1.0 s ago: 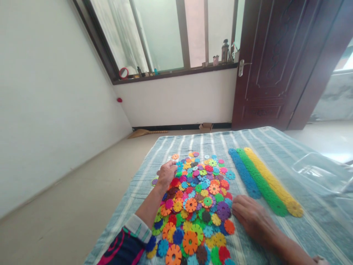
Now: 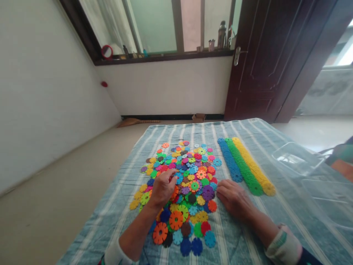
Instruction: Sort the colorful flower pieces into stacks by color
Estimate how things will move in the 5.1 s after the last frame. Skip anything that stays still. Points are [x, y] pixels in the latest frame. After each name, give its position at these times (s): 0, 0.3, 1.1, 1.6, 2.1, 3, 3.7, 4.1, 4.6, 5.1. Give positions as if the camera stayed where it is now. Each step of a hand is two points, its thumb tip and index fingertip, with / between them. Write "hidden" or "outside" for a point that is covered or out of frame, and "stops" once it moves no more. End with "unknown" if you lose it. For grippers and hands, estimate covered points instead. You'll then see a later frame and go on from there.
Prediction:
pile of colorful flower pieces: [181, 191] [181, 191] [182, 194] [182, 194] [181, 194] [174, 194] [175, 192] [173, 195] stops
left hand: [175, 176]/[178, 172] [179, 179]/[182, 176] [176, 179]/[180, 174] [162, 169]/[166, 165] [155, 170]/[157, 168] [159, 169]/[160, 170] stops
right hand: [218, 191]/[219, 198] [219, 194]/[218, 199] [219, 195]/[219, 199] [219, 195]/[217, 197] [205, 195]/[198, 188] [170, 196]/[168, 198] [160, 204]/[164, 194] [170, 178]/[173, 171] [169, 177]/[175, 175] [190, 163]/[185, 157]

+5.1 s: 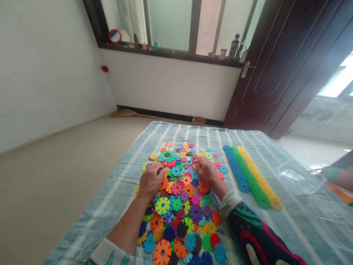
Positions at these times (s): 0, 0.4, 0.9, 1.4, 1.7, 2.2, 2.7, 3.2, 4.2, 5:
blue flower piece: hidden hidden [198, 165] [226, 186] [251, 180] [253, 185] [248, 186] [246, 190] stops
right hand: [196, 166]/[192, 159] [191, 164]/[185, 156] [200, 158]/[196, 152] [223, 185]/[217, 180] [247, 180]/[239, 178] [250, 181]/[244, 178] [244, 191]/[237, 184] [242, 189]/[234, 184] [173, 179]/[176, 177] [189, 162]/[189, 161]

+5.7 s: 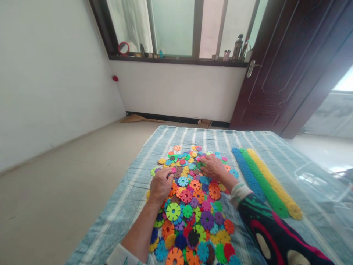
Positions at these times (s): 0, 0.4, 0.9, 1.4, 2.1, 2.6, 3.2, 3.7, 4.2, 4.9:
left hand: [172, 174]/[175, 173] [171, 174]/[175, 173] [169, 177]/[175, 174] [168, 179]/[175, 175] [168, 178]/[174, 176] [166, 178]/[172, 175] [165, 177]/[171, 174] [169, 174]/[173, 174] stops
right hand: [202, 168]/[201, 164] [193, 179]/[193, 178] [210, 166]/[206, 165] [190, 175]/[190, 175] [194, 168]/[190, 166] [183, 185]/[182, 186] [182, 195]/[179, 191] [202, 182]/[200, 180] [214, 170]/[213, 170] [192, 192]/[190, 188]

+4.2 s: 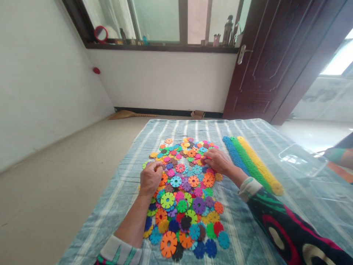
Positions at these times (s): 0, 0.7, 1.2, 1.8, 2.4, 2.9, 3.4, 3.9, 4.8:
left hand: [160, 167]/[164, 167] [161, 167]/[164, 165] [155, 165]/[157, 162] [152, 163]/[154, 162] [165, 179]/[168, 168] [155, 174]/[160, 171] [170, 184]/[169, 167] [163, 177]/[166, 166] [158, 170]/[161, 166]
right hand: [205, 160]/[203, 160] [183, 182]/[181, 179] [184, 169]/[182, 167] [182, 168]/[183, 168] [181, 173]/[180, 169] [174, 210]/[176, 204] [181, 203]/[182, 197] [189, 188]/[187, 184] [178, 204]/[180, 196]

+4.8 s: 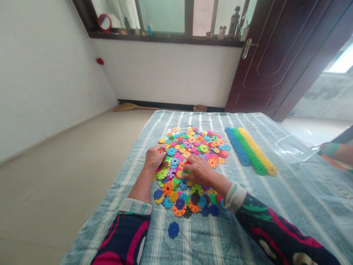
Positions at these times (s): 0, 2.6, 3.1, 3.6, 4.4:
right hand: [184, 179]/[186, 173] [247, 163]/[241, 155] [240, 167]/[235, 161] [192, 180]/[185, 178] [199, 174]/[192, 172]

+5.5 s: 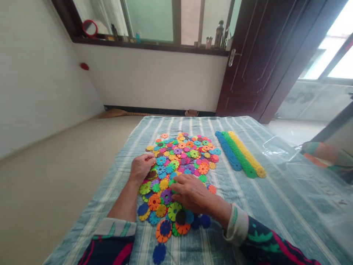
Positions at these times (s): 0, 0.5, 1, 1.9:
right hand: [173, 196]/[174, 193] [178, 187]/[180, 180] [173, 185]/[174, 178] [190, 166]/[194, 159]

